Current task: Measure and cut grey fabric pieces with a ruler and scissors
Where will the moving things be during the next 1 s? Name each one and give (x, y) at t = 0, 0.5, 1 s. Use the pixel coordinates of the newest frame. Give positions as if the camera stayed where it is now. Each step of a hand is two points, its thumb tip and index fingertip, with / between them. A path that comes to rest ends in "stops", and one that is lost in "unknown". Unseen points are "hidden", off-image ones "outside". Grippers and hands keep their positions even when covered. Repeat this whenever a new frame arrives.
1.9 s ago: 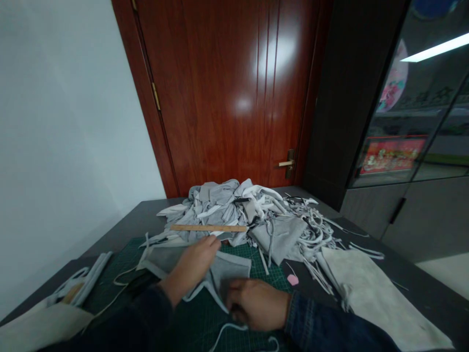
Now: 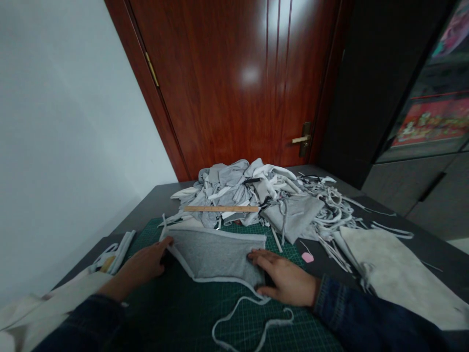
grey fabric piece with light trim: (218, 256) (222, 255) (234, 256)

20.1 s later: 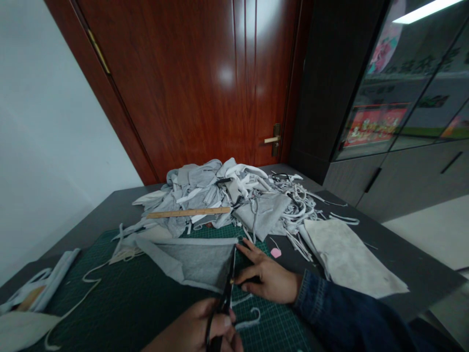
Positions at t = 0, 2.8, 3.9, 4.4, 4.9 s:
grey fabric piece with light trim: (196, 261) (200, 267) (198, 266) (195, 276) (210, 295)
black scissors: (229, 288) (129, 286) (112, 288) stops
left hand: (235, 319)/(237, 321) (118, 273)/(143, 261) (217, 318)/(222, 316) (180, 328)/(178, 346) unknown
right hand: (244, 293)/(234, 286) (235, 247)/(228, 249) (230, 248)/(232, 249) (227, 258)/(227, 259) (223, 266)/(225, 266)

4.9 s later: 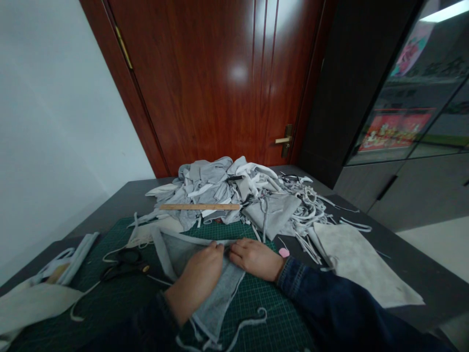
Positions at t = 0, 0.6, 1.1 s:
grey fabric piece with light trim: (218, 286) (213, 267) (210, 268)
right hand: (231, 260)/(233, 260) (241, 246)/(244, 246) (239, 258)/(233, 248)

